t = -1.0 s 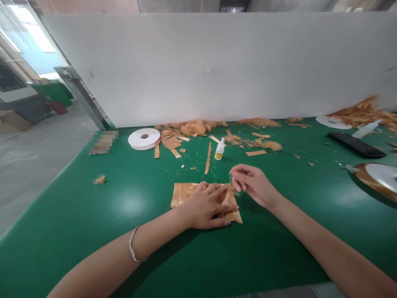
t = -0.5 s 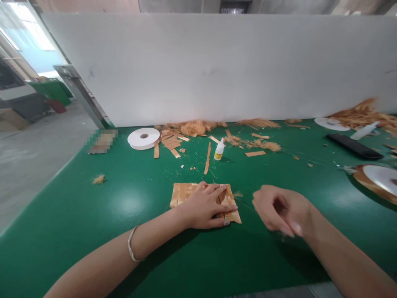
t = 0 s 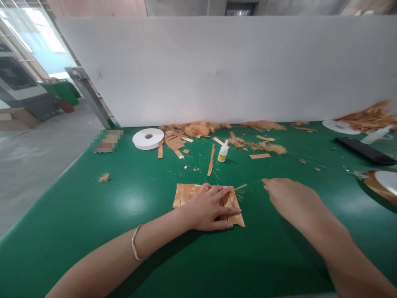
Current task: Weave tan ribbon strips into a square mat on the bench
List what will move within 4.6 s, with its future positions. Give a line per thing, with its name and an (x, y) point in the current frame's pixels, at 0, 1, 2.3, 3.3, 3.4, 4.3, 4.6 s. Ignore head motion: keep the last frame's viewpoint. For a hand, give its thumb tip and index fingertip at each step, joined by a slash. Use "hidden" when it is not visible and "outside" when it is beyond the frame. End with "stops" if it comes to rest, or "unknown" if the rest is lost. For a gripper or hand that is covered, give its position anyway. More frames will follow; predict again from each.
right hand: (274, 191)/(266, 195) (231, 184)/(246, 196) (241, 177)/(239, 184) (241, 177)/(251, 181) (241, 178)/(252, 180) (242, 176)/(243, 178) (250, 167)/(242, 170)

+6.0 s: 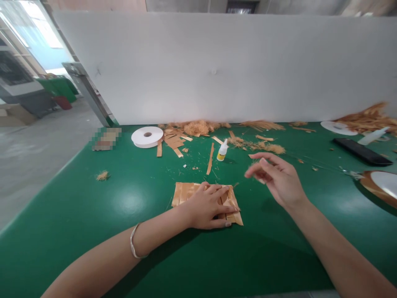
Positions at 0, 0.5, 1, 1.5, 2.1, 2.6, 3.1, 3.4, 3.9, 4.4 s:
left hand: (233, 227)/(240, 210) (232, 226)/(239, 210) (233, 226)/(239, 210) (232, 225)/(237, 211) (232, 224)/(238, 210) (221, 180)/(218, 184) (244, 171)/(242, 172) (237, 199)/(240, 178) (248, 177)/(254, 171) (240, 179)/(244, 165)
right hand: (259, 158)/(251, 159) (257, 173)/(240, 172) (243, 173)/(237, 165) (237, 172)/(234, 175) (230, 178)/(226, 176) (230, 177)/(225, 177) (246, 167)/(241, 167) (248, 165)/(243, 166) (250, 167)/(244, 168) (251, 165)/(246, 167)

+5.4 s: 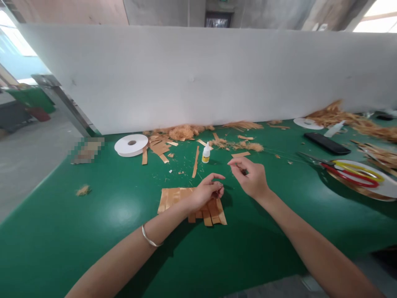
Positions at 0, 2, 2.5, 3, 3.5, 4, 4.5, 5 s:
scissors with red and yellow handles: (338, 170) (321, 169) (268, 181) (260, 203) (255, 199) (253, 198) (250, 197) (249, 197)
left hand: (224, 184)/(225, 179) (216, 175)/(225, 178) (215, 180)/(225, 182) stops
right hand: (233, 166)/(229, 167) (313, 172)/(318, 170) (265, 186)/(270, 179) (261, 204)/(263, 200) (252, 200)/(257, 195) (250, 200)/(256, 196) (249, 198)/(253, 193) (250, 198)/(253, 194)

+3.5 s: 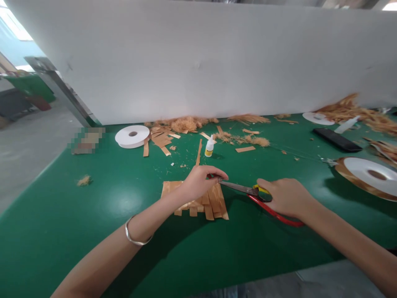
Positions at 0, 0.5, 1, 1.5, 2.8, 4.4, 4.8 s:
scissors with red and yellow handles: (258, 195) (255, 194) (250, 192) (246, 192) (257, 186) (288, 168) (291, 169)
left hand: (219, 178)/(230, 181) (220, 177)/(229, 179) (220, 175)/(228, 177) (220, 176)/(229, 177) (214, 165)/(221, 165) (128, 117)/(108, 99) (108, 140)/(101, 130)
right hand: (255, 195)/(259, 191) (253, 195)/(258, 191) (252, 193)/(256, 188) (252, 193)/(255, 189) (264, 187)/(273, 187) (292, 171)/(290, 166) unknown

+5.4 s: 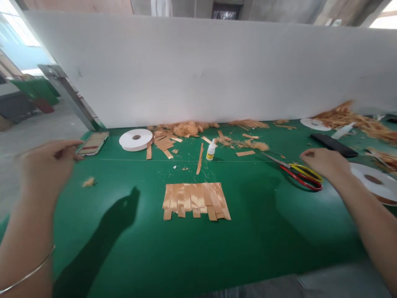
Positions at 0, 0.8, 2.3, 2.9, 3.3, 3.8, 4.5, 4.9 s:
left hand: (76, 146)/(88, 139) (195, 128)/(200, 117) (141, 116)/(141, 106) (205, 156)/(204, 150) (199, 145)/(202, 145) (172, 132)/(176, 134) (176, 133)/(180, 135) (199, 165)/(203, 167)
right hand: (301, 159)/(301, 160) (199, 122)/(206, 121) (215, 107)/(224, 121) (201, 132)/(201, 128) (201, 149)/(202, 154) (248, 128)/(250, 131) (258, 123)/(256, 128) (255, 120)/(255, 120)

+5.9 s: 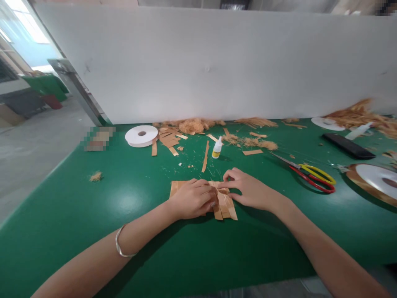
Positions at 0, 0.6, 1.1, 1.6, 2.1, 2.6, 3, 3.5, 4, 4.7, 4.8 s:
left hand: (213, 202)/(216, 199) (217, 205)/(215, 191) (215, 204)/(215, 191) (215, 203)/(215, 191) (216, 205)/(216, 191) (215, 203)/(214, 194) (214, 197)/(207, 199) (212, 187)/(209, 194) (218, 180)/(220, 185) (216, 184)/(218, 189) (216, 184)/(218, 189)
right hand: (228, 192)/(220, 192) (223, 210)/(214, 187) (220, 211)/(214, 188) (218, 210)/(214, 188) (220, 211)/(215, 189) (226, 211)/(227, 203) (225, 207)/(225, 202) (225, 189)/(226, 193) (223, 180)/(218, 183) (222, 184)/(219, 187) (221, 185)/(219, 188)

